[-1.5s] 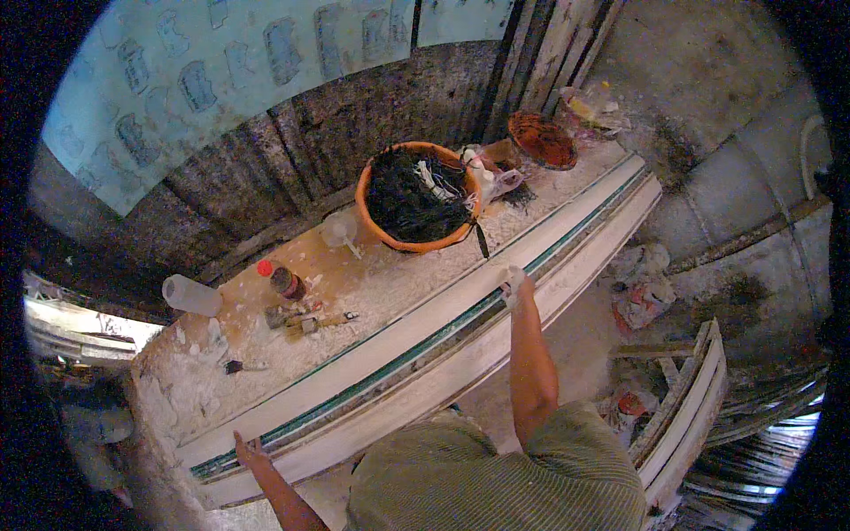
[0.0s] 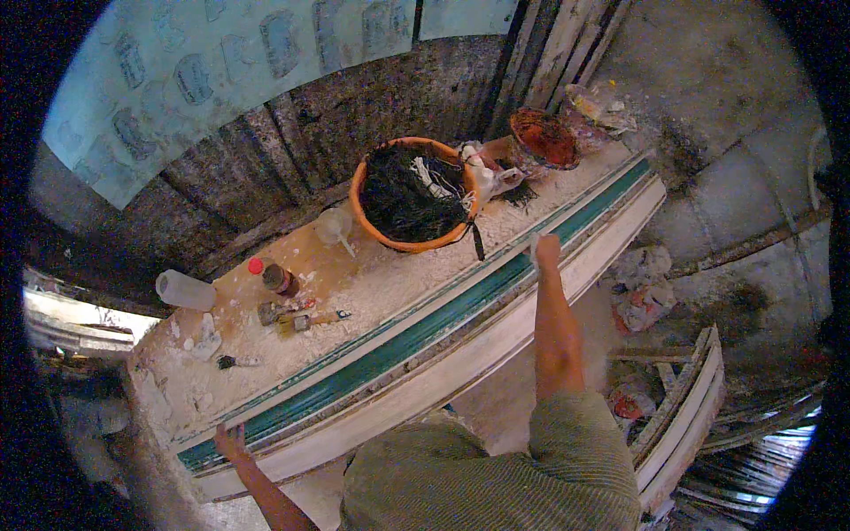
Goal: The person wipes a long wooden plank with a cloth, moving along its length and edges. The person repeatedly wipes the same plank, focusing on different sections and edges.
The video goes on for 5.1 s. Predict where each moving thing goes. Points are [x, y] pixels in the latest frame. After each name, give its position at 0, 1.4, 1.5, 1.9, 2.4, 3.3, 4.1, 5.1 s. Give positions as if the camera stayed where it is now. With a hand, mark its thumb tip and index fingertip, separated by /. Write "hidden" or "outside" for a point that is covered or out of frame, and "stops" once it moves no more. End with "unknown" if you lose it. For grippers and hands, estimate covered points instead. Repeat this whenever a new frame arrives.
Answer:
long white plaster molding strip: [422, 303] [328, 355] [310, 367] [432, 272] stops
long white plaster molding strip: [458, 361] [458, 361] [458, 361] [325, 440] [334, 453] [367, 424] [454, 351] [490, 333]
left hand: [219, 422]/[220, 421] [238, 475]/[227, 483] [227, 486]/[220, 495] [217, 477]/[219, 477] [226, 476]/[219, 471] [206, 486]/[205, 477] [262, 461]/[268, 456] [250, 461]/[247, 459]
right hand: [534, 236]/[533, 245] [444, 289]/[447, 274] [389, 327]/[385, 313] [266, 413]/[268, 406] [343, 419]/[351, 409] [377, 408]/[373, 414] [461, 376]/[457, 376] [560, 281]/[554, 285]

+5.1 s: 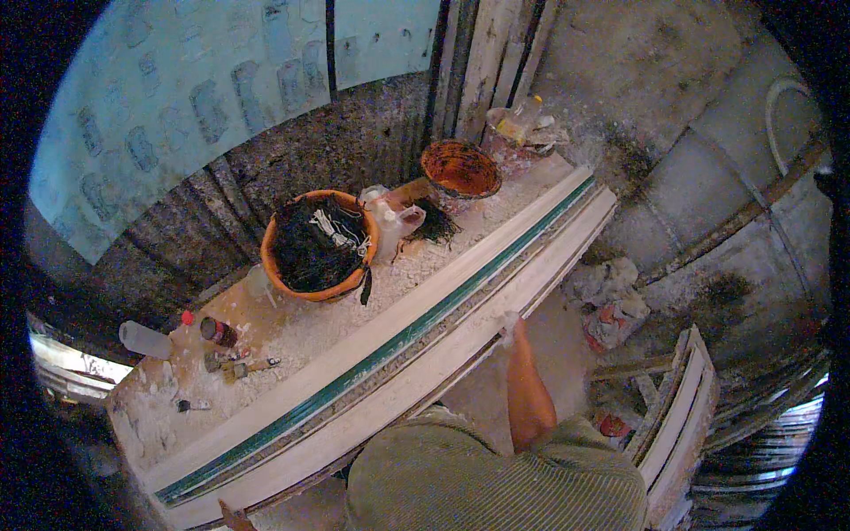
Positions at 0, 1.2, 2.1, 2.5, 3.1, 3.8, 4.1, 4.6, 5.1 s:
long white plaster molding strip: [428, 369] [422, 346] [441, 377] [423, 357] [390, 401] [403, 381] stops
small black-bristled paintbrush: [191, 406] [191, 406] [191, 406] [191, 406] [191, 406] [180, 406] [157, 358] [150, 472] [344, 342]
left hand: [218, 497]/[218, 496] [201, 476]/[204, 476] [212, 494]/[215, 494] [216, 488]/[210, 485] [262, 530]/outside [213, 484]/[191, 473] [215, 484]/[192, 472] [223, 488]/[207, 477] [210, 485]/[186, 474]
right hand: [507, 309]/[504, 313] [510, 264]/[518, 270] [519, 288]/[531, 293] [496, 274]/[503, 277] [362, 382]/[360, 373] [212, 407]/[205, 395] [161, 352]/[159, 340] [175, 476]/[172, 469] [352, 341]/[355, 339]

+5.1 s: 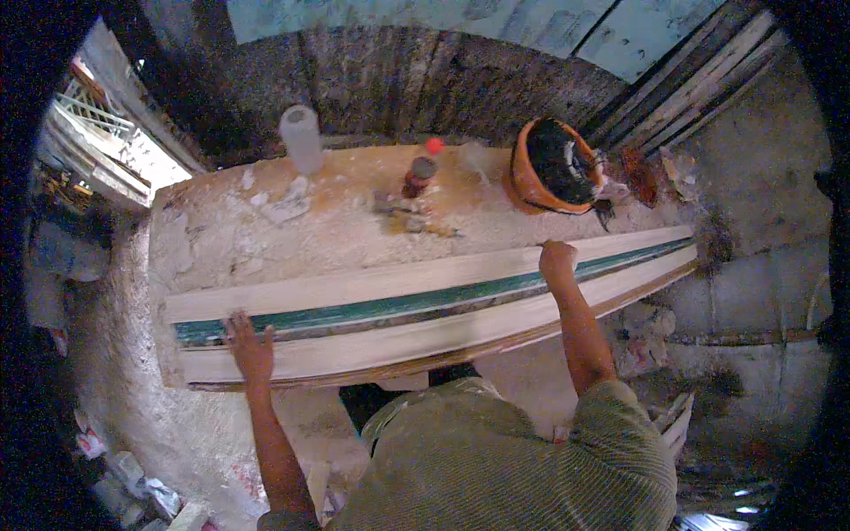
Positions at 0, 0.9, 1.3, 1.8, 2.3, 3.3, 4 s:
small black-bristled paintbrush: [546, 246] [610, 237] [644, 233] [660, 234] [659, 238] [676, 220] [686, 224]
left hand: [267, 331]/[241, 310] [578, 328]/[567, 309] [648, 299]/[646, 279] [659, 280]/[655, 265] [658, 280]/[652, 265] [668, 254]/[665, 238] [670, 253]/[665, 237]
right hand: [532, 248]/[532, 249] [606, 245]/[605, 241] [640, 242]/[638, 237] [661, 251]/[660, 244] [662, 251]/[660, 242] [666, 231]/[668, 231] [678, 228]/[673, 228]

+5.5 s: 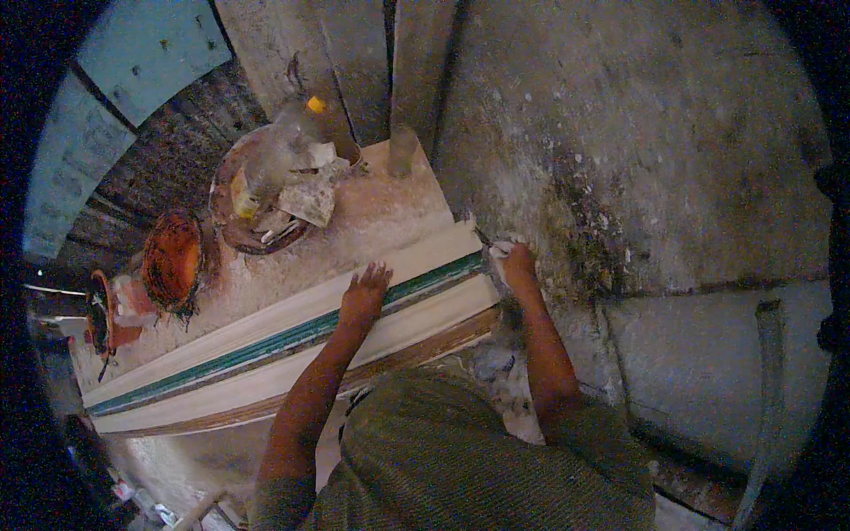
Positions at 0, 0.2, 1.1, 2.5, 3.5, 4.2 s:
small black-bristled paintbrush: [487, 243] [483, 240] [489, 240] [511, 205] [506, 222] [290, 300]
left hand: [376, 293]/[388, 270] [377, 293]/[388, 270] [377, 292]/[390, 268] [378, 296]/[389, 273] [301, 373]/[291, 359] [304, 426]/[297, 414]
right hand: [495, 250]/[500, 244] [492, 246]/[496, 243] [498, 232]/[509, 230] [511, 232]/[513, 230] [508, 233]/[509, 222] [300, 319]/[301, 316]

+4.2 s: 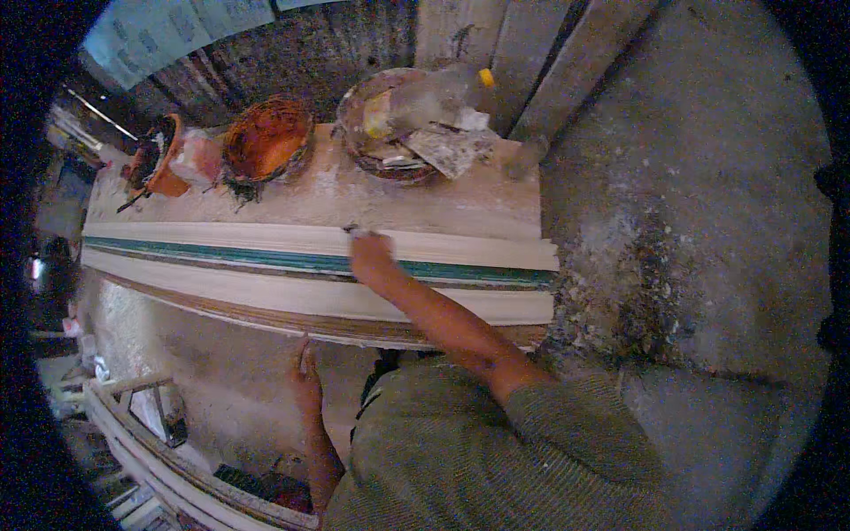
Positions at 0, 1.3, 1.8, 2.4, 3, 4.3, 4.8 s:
small black-bristled paintbrush: [356, 232] [396, 241] [218, 234] [131, 238] [100, 235] [96, 250] [119, 262]
left hand: [311, 353]/[309, 339] [279, 326]/[279, 316] [199, 298]/[187, 283] [132, 298]/[126, 286] [109, 279]/[105, 268] unknown
right hand: [357, 253]/[358, 252] [405, 239]/[413, 231] [220, 234]/[225, 232] [134, 240]/[137, 236] [100, 234]/[105, 231] [98, 257]/[99, 252] [117, 277]/[120, 265]

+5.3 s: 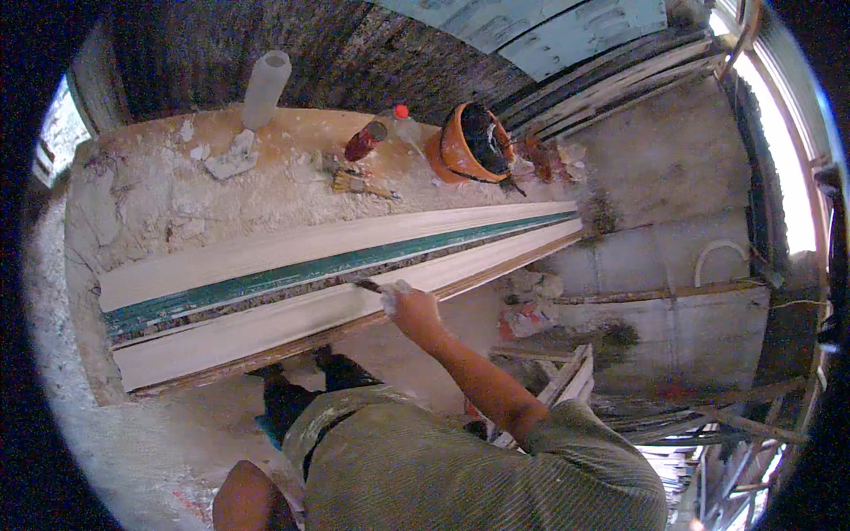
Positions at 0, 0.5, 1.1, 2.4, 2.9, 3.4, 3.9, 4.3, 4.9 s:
small black-bristled paintbrush: [380, 289] [441, 259] [392, 259] [494, 245] [501, 241] [509, 229] [533, 227] [557, 228] [576, 235]
right hand: [398, 301]/[400, 296] [448, 270]/[450, 267] [411, 264]/[406, 254] [495, 254]/[492, 250] [502, 249]/[501, 248] [511, 235]/[510, 233] [536, 236]/[535, 235] [560, 236]/[560, 233] [573, 245]/[574, 244]

